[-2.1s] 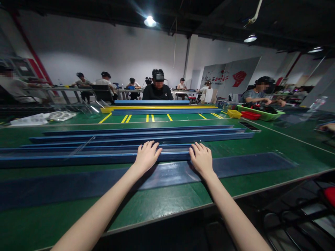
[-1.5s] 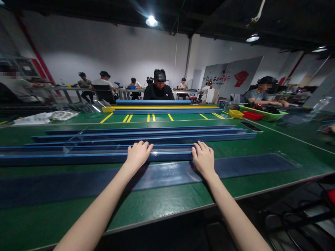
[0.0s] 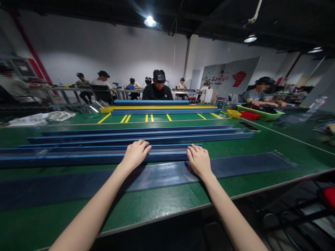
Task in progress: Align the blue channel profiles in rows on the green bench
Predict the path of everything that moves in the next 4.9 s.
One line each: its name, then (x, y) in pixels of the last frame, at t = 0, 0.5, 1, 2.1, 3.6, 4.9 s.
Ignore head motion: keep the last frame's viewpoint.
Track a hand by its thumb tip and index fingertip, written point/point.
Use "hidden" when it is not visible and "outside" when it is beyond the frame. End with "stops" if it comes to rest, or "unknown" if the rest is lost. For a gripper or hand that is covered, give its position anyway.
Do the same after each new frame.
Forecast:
left hand: (150, 147)/(150, 146) (177, 153)/(176, 148) (176, 156)/(173, 150) (174, 156)/(172, 155) stops
right hand: (188, 151)/(187, 149) (202, 144)/(198, 142) (209, 140)/(206, 146) (202, 148)/(203, 150) (204, 153)/(201, 152) (203, 149)/(202, 151)

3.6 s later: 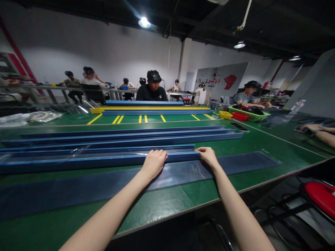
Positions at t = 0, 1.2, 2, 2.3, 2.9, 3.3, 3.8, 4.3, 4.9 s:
left hand: (167, 156)/(165, 158) (166, 156)/(165, 156) (168, 158)/(170, 154) (169, 157)/(169, 154) (168, 156)/(167, 158) stops
right hand: (198, 153)/(195, 152) (196, 150)/(196, 152) (197, 145)/(197, 148) (196, 148)/(196, 149) stops

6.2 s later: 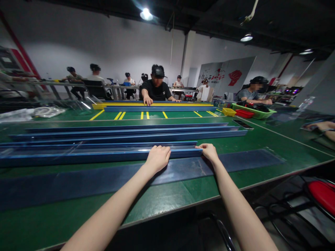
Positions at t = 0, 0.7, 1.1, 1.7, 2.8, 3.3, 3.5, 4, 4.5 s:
left hand: (171, 151)/(168, 155) (170, 152)/(167, 155) (170, 151)/(167, 154) (170, 151)/(167, 154) (170, 151)/(167, 155) (169, 152)/(170, 153) (172, 154)/(171, 153) (172, 154)/(172, 149) (172, 153)/(169, 152)
right hand: (196, 147)/(197, 150) (197, 147)/(197, 150) (197, 147)/(196, 150) (197, 149)/(196, 149) (197, 147)/(197, 148) (199, 141)/(199, 143) (198, 141)/(199, 142) (197, 143)/(198, 145) (196, 145)/(197, 147)

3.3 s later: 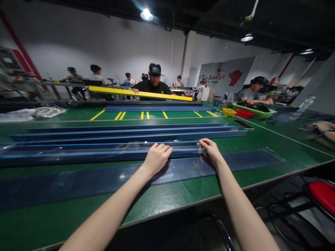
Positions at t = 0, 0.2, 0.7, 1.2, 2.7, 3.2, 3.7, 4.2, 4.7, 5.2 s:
right hand: (199, 141)/(199, 143) (199, 141)/(199, 142) (197, 143)/(198, 145) (196, 145)/(197, 147) stops

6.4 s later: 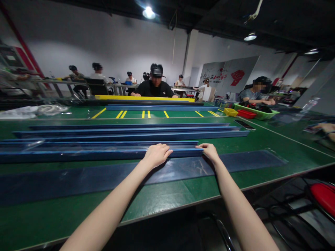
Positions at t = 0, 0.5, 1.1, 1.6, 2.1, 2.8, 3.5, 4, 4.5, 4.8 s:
left hand: (172, 151)/(168, 153) (172, 151)/(168, 153) (172, 151)/(168, 152) (171, 148)/(167, 148) (170, 148)/(166, 151) (169, 151)/(164, 151) (169, 151)/(162, 153) stops

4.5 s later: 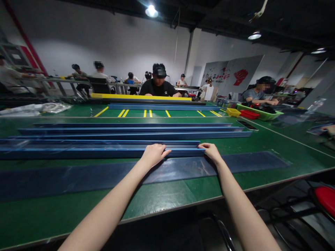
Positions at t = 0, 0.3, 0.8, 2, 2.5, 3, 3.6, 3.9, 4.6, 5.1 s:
left hand: (170, 150)/(163, 153) (170, 151)/(163, 153) (170, 151)/(163, 153) (170, 152)/(164, 151) (170, 151)/(163, 152) (170, 151)/(163, 152) (170, 151)/(163, 152) (170, 151)/(164, 152) (156, 153)/(152, 151) (152, 154)/(147, 151)
right hand: (199, 147)/(198, 148) (199, 146)/(199, 148) (199, 146)/(199, 148) (202, 139)/(202, 149) (197, 144)/(202, 151) (197, 143)/(202, 151) (194, 143)/(199, 150) (179, 142)/(181, 148) (166, 141)/(168, 147) (171, 141)/(173, 147)

